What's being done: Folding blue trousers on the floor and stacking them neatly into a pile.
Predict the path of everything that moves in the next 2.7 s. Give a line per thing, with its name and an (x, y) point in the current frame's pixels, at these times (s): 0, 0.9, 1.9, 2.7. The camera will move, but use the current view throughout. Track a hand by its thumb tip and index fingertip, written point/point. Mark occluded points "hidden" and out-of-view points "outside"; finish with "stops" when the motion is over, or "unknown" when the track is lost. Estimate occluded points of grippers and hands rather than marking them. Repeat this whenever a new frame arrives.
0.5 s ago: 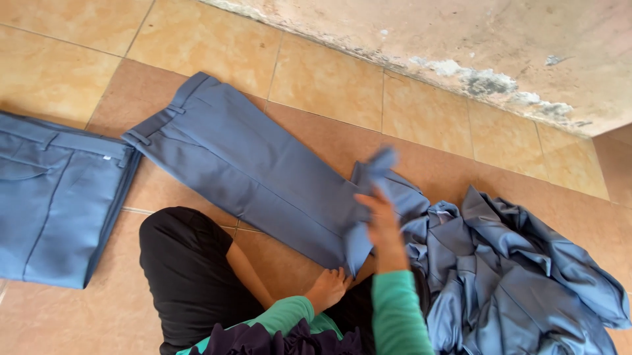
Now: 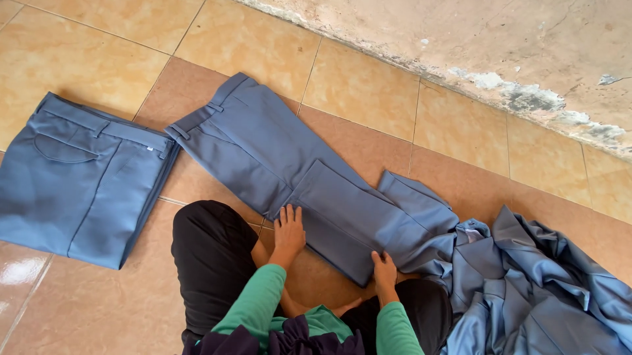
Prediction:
blue trousers: (296, 182) (318, 197) (313, 194) (309, 187)
left hand: (302, 233)/(297, 209) (345, 271)/(341, 266) (251, 199)/(236, 187) (338, 171)/(324, 148)
right hand: (374, 250)/(387, 253) (366, 188)/(380, 170) (317, 265)/(326, 240) (332, 266)/(333, 255)

